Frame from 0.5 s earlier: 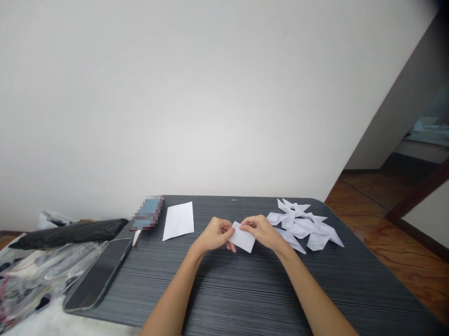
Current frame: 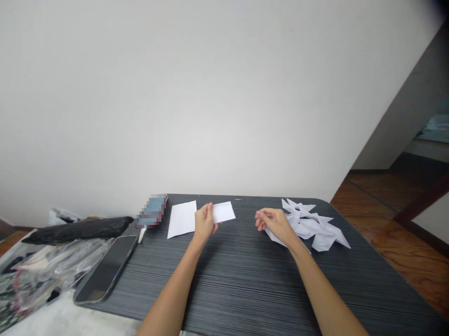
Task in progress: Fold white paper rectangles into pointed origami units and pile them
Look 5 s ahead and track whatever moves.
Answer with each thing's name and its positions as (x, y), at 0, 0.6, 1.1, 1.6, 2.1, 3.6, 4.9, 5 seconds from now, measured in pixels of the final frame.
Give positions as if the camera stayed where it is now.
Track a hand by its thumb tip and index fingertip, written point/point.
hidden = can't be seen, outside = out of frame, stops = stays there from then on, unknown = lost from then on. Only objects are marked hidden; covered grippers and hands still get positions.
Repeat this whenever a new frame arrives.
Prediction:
white paper sheet: (222, 212) (249, 223) (246, 221) (249, 220) (250, 223) (241, 221) (248, 235) (248, 235)
left hand: (216, 204)/(217, 215) (242, 228)/(246, 222) (240, 219)/(242, 222) (239, 219)/(243, 217) (244, 221)/(244, 223) (232, 219)/(228, 233) (240, 222)/(237, 238) (240, 224)/(236, 238)
right hand: (253, 213)/(253, 220) (252, 213)/(252, 221) (248, 221)/(246, 219) (251, 215)/(254, 219) (249, 217)/(255, 220) (257, 218)/(250, 211) (249, 230)/(246, 236) (249, 230)/(246, 237)

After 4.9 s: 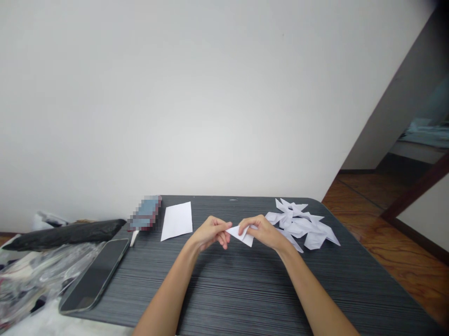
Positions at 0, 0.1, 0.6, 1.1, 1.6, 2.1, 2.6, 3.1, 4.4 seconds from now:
white paper sheet: (241, 235) (242, 235) (243, 233) (241, 225) (240, 226) (233, 231) (234, 229) (231, 237) (234, 240)
left hand: (233, 223)/(230, 239) (234, 225)/(230, 238) (235, 227)/(233, 237) (233, 221)/(239, 217) (232, 219)/(234, 217) (232, 222)/(235, 221) (234, 223)/(233, 219) (235, 226)/(234, 222) (232, 248)/(236, 240)
right hand: (243, 230)/(239, 237) (243, 230)/(239, 237) (240, 227)/(236, 228) (241, 217)/(237, 217) (237, 220)/(235, 217) (233, 222)/(235, 223) (233, 222)/(234, 222) (232, 226)/(234, 222) (236, 251)/(229, 240)

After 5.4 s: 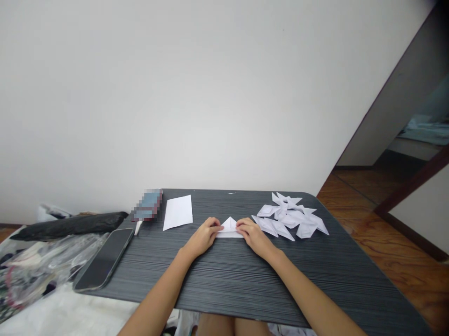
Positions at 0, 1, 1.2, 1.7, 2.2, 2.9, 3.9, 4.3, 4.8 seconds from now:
white paper sheet: (229, 229) (235, 226) (237, 227) (235, 229) (234, 229) (238, 230) (239, 231) (236, 231) (236, 223)
left hand: (221, 231)/(226, 230) (216, 221)/(217, 225) (233, 226)/(233, 214) (231, 226)/(230, 229) (226, 225)/(227, 224) (233, 232)/(238, 232) (230, 239)/(235, 231) (229, 233)/(230, 223) (228, 225)/(231, 225)
right hand: (239, 230)/(235, 234) (248, 227)/(248, 230) (247, 227)/(247, 230) (240, 228)/(240, 230) (245, 227)/(240, 223) (252, 236)/(246, 237) (253, 229)/(249, 228) (246, 232)/(244, 230) (244, 224)/(240, 224)

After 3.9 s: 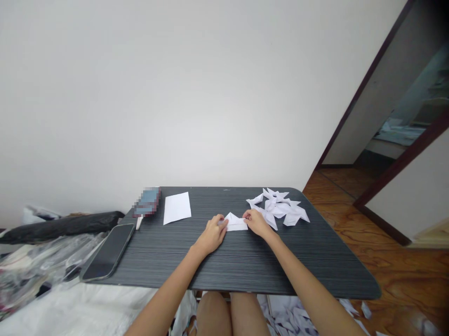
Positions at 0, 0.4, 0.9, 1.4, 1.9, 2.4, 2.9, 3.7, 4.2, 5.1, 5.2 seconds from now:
white paper sheet: (234, 222) (231, 222) (231, 214) (230, 219) (230, 216) (231, 216) (230, 217) (229, 209) (227, 209) (227, 216) (228, 217)
left hand: (226, 228)/(231, 222) (225, 224)/(225, 215) (224, 216)/(227, 217) (224, 221)/(226, 222) (221, 216)/(223, 218) (226, 220)/(233, 222) (218, 227)/(224, 225) (218, 211)/(217, 208) (218, 207)/(222, 212) (218, 212)/(221, 212) (219, 213)/(221, 212)
right hand: (246, 220)/(243, 219) (240, 223)/(238, 221) (238, 215)/(235, 216) (237, 220)/(235, 223) (239, 218)/(237, 217) (240, 220)/(233, 220) (247, 228)/(238, 222) (236, 209)/(234, 209) (233, 211)/(231, 211) (239, 214)/(233, 210) (240, 215)/(232, 210)

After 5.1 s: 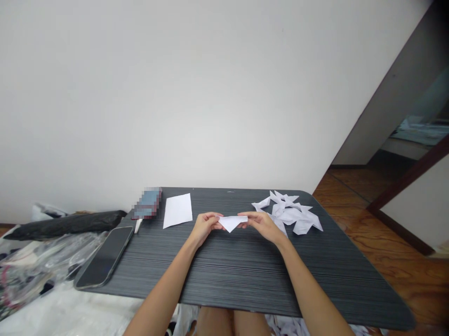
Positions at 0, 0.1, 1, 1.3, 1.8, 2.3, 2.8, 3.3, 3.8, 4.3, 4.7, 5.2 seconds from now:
white paper sheet: (232, 222) (232, 224) (236, 225) (236, 215) (232, 219) (232, 223) (239, 219) (234, 215) (234, 209) (232, 213) (233, 218) (231, 222)
left hand: (221, 218)/(224, 217) (222, 219)/(225, 217) (226, 220)/(228, 220) (224, 219)/(227, 216) (221, 222)/(223, 223) (226, 236)/(224, 229) (236, 222)/(231, 223) (231, 214)/(230, 217) (226, 207)/(229, 205) (233, 213)/(231, 211) (234, 213)/(234, 215) (230, 210)/(230, 220)
right hand: (245, 221)/(238, 216) (245, 222)/(237, 216) (247, 220)/(243, 220) (250, 214)/(246, 214) (243, 220)/(244, 222) (246, 234)/(241, 227) (247, 218)/(245, 214) (235, 214)/(231, 216) (241, 209)/(236, 203) (238, 214)/(235, 202) (237, 214)/(238, 214) (235, 214)/(233, 219)

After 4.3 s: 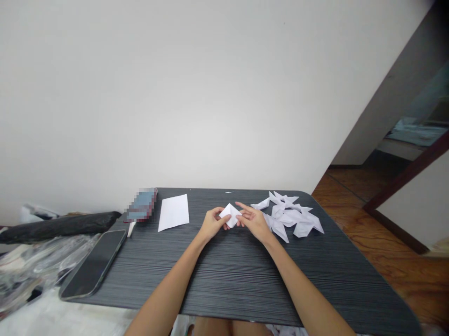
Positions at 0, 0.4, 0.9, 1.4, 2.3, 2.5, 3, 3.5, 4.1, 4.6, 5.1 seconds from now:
white paper sheet: (231, 216) (231, 221) (230, 225) (234, 221) (234, 228) (233, 229) (234, 231) (233, 230) (236, 228) stops
left hand: (231, 216)/(229, 213) (233, 216)/(232, 218) (228, 212)/(229, 223) (235, 229)/(233, 208) (231, 231)/(233, 232) (230, 233)/(232, 234) (232, 235)/(236, 234) (231, 231)/(234, 231) (225, 224)/(226, 227) (230, 224)/(228, 227) (227, 224)/(231, 223)
right hand: (236, 216)/(233, 204) (236, 217)/(237, 217) (234, 217)/(232, 222) (240, 215)/(239, 214) (242, 231)/(235, 235) (242, 231)/(238, 236) (241, 234)/(235, 235) (240, 233)/(237, 237) (243, 226)/(243, 228) (245, 226)/(245, 230) (247, 228)/(242, 224)

